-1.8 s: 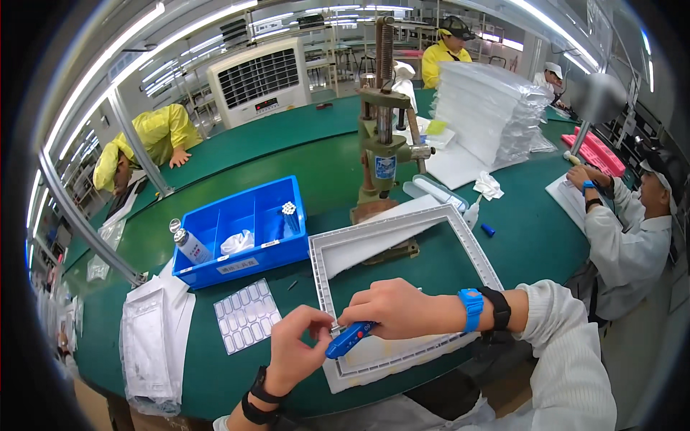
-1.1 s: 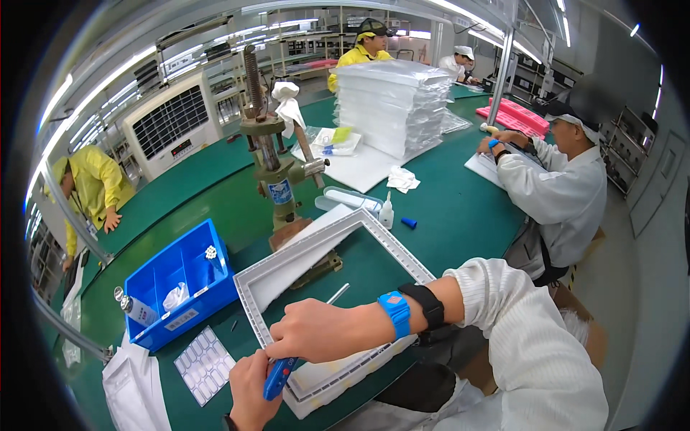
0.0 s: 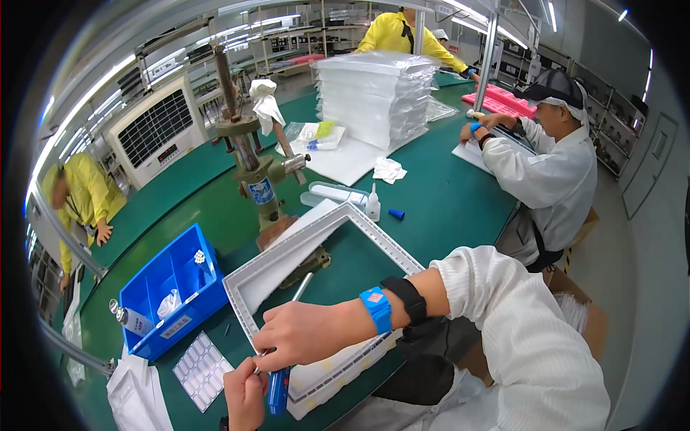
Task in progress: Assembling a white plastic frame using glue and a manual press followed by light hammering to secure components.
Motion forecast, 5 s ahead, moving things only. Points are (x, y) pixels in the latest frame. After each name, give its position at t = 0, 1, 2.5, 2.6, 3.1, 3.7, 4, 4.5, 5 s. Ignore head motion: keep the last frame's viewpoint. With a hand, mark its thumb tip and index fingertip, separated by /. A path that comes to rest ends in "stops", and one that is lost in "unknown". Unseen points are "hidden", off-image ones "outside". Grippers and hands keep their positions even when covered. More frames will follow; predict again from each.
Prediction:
white plastic frame: (323, 302) (326, 307) (320, 313) (320, 313) (319, 315) (320, 308) (321, 308) stops
blue pen-shaped tester: (279, 386) (327, 340) (255, 319) (253, 320) (246, 323) (250, 316) (252, 327) (278, 314) (280, 316)
left hand: (250, 375)/(267, 376) (235, 341)/(235, 328) (250, 346)/(248, 342) (249, 346)/(248, 342) (250, 341)/(252, 335) (250, 335)/(251, 333) (251, 335)/(253, 332) (251, 333)/(256, 337) (251, 332)/(256, 340)
right hand: (278, 361)/(265, 361) (335, 327)/(324, 330) (271, 320)/(265, 311) (268, 321)/(263, 312) (260, 336)/(260, 330) (258, 329)/(257, 324) (260, 331)/(255, 324) (282, 317)/(288, 311) (281, 320)/(294, 313)

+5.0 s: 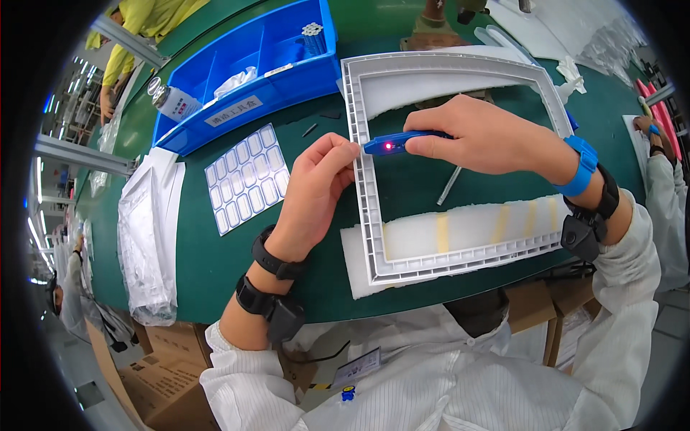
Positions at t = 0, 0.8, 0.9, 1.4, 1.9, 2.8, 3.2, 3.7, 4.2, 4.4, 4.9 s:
white plastic frame: (458, 167) (462, 168) (462, 168) (466, 165) (459, 168) (460, 166) (459, 167) (458, 165) (448, 166) stops
blue pen-shaped tester: (408, 141) (478, 109) (478, 108) (463, 124) (497, 180) (514, 190) (523, 210) (509, 143) (535, 160) (531, 155) (520, 165)
left hand: (353, 145)/(354, 158) (349, 143)/(369, 135) (348, 143)/(368, 135) (354, 141)/(374, 135) (346, 139)/(369, 133) (341, 138)/(365, 132) (340, 138)/(364, 133) (340, 137)/(363, 133) (342, 142)/(362, 135) (336, 141)/(356, 133) (342, 147)/(361, 143)
right hand: (413, 147)/(427, 146) (469, 80)/(466, 104) (465, 80)/(463, 102) (464, 144)/(462, 133) (515, 202)/(505, 200) (523, 200)/(499, 183) (534, 209)/(513, 205) (506, 160)/(488, 134) (545, 148)/(534, 148) (544, 144)/(535, 146) (529, 140)/(515, 149)

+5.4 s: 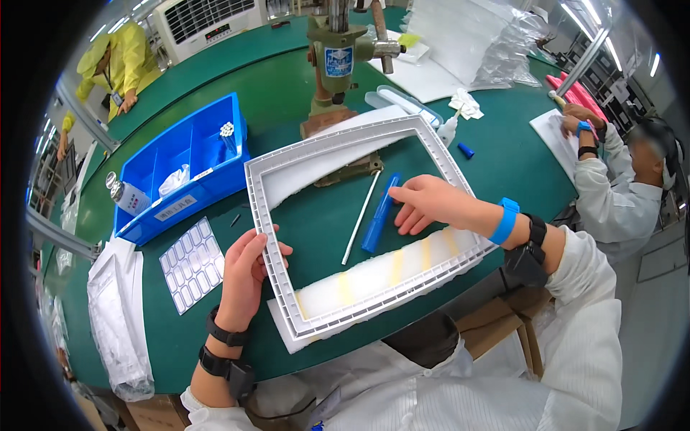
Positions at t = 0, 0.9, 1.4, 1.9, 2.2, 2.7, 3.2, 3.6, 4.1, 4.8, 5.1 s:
cloth-wrapped press lever: hidden outside outside (355, 6) (346, 9) (391, 14) (403, 22) (395, 32) (396, 34) (424, 60) (425, 65)
small black pin: hidden hidden (215, 193) (325, 133) (326, 129) (327, 124) stops
left hand: (261, 235)/(277, 227) (248, 217)/(250, 204) (218, 203)/(214, 187) (327, 139)/(318, 135) (326, 134)/(317, 132) (328, 128)/(320, 124) (334, 131)/(321, 125) (330, 128)/(321, 123) stops
right hand: (391, 192)/(397, 209) (474, 182)/(464, 193) (493, 167)/(479, 179) outside outside outside outside outside outside (446, 23)/(445, 20) (446, 37)/(444, 39)

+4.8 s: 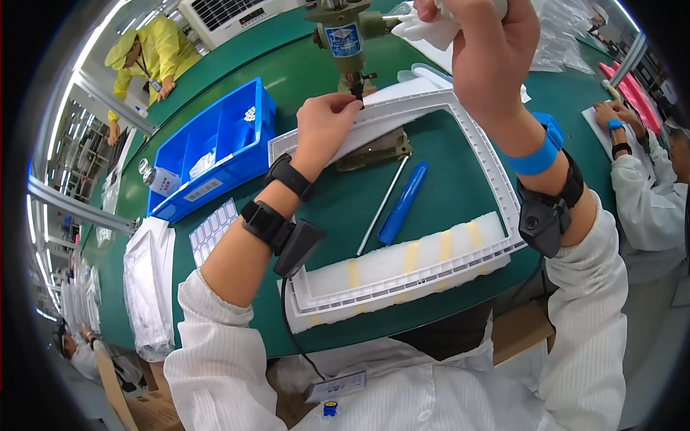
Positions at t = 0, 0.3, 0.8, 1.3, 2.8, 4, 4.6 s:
cloth-wrapped press lever: (433, 28) (436, 35) (428, 15) hidden (428, 50) (423, 49) (423, 82)
right hand: outside outside/(450, 1) outside outside (461, 74)/(446, 64) (450, 74)/(447, 79) (448, 162)/(444, 158)

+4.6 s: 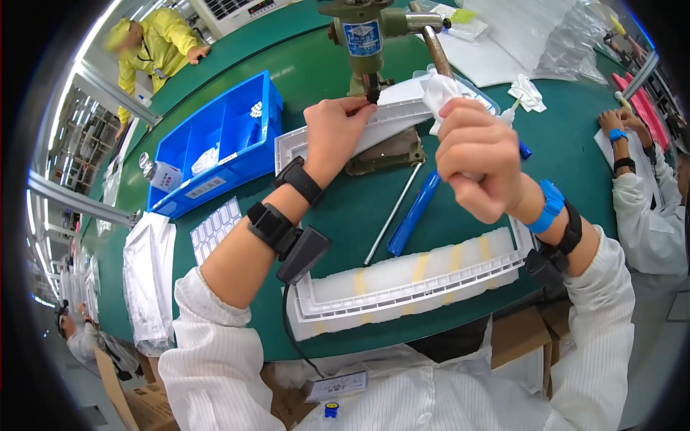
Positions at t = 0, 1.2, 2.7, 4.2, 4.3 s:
white plastic frame: (401, 207) (402, 201) (407, 196) (432, 255) (433, 253)
cloth-wrapped press lever: (443, 86) (439, 87) outside outside outside
small black pin: (374, 103) (378, 103) (360, 86) (281, 168) (284, 174)
left hand: (373, 107)/(363, 102) (376, 108)/(371, 103) (356, 91)/(351, 89) (275, 173)/(278, 171) (282, 180)/(285, 178)
right hand: (466, 175)/(462, 171) (444, 176)/(452, 171) outside (563, 273)/(564, 253) (564, 271)/(565, 251)

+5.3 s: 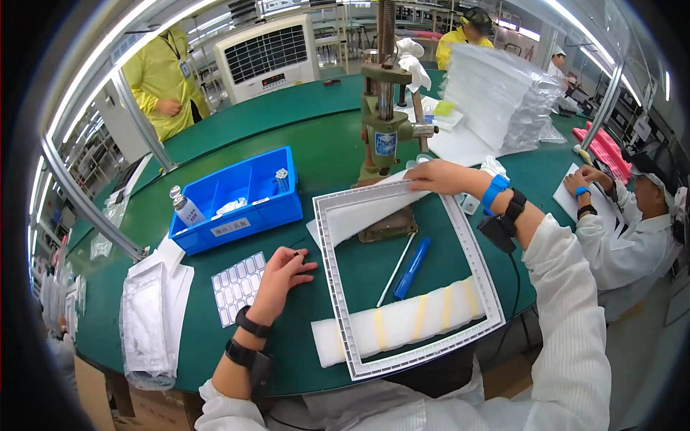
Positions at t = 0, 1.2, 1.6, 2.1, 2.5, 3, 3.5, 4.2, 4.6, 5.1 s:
cloth-wrapped press lever: (414, 75) (414, 75) (414, 75) (414, 75) (414, 75) (409, 76) (437, 87) (469, 164) (449, 176) (454, 169)
small black pin: (298, 254) (300, 216) (300, 217) (296, 217) (352, 183) (377, 184) (375, 188) (377, 187) (379, 187) (369, 191)
left hand: (299, 255)/(301, 257) (301, 217)/(303, 217) (301, 219)/(303, 218) (299, 220)/(301, 217) (351, 187)/(347, 184) (378, 188)/(373, 184) (376, 192)/(369, 188) (379, 194)/(371, 187) (381, 192)/(371, 186) (370, 195)/(362, 192)
right hand: (411, 188)/(407, 183) (401, 193)/(388, 186) (410, 195)/(393, 188) (408, 195)/(390, 188) (427, 71)/(419, 73) (387, 46)/(394, 43) (419, 42)/(428, 26) (449, 156)/(457, 149) (441, 201)/(449, 198) (437, 220)/(427, 220)

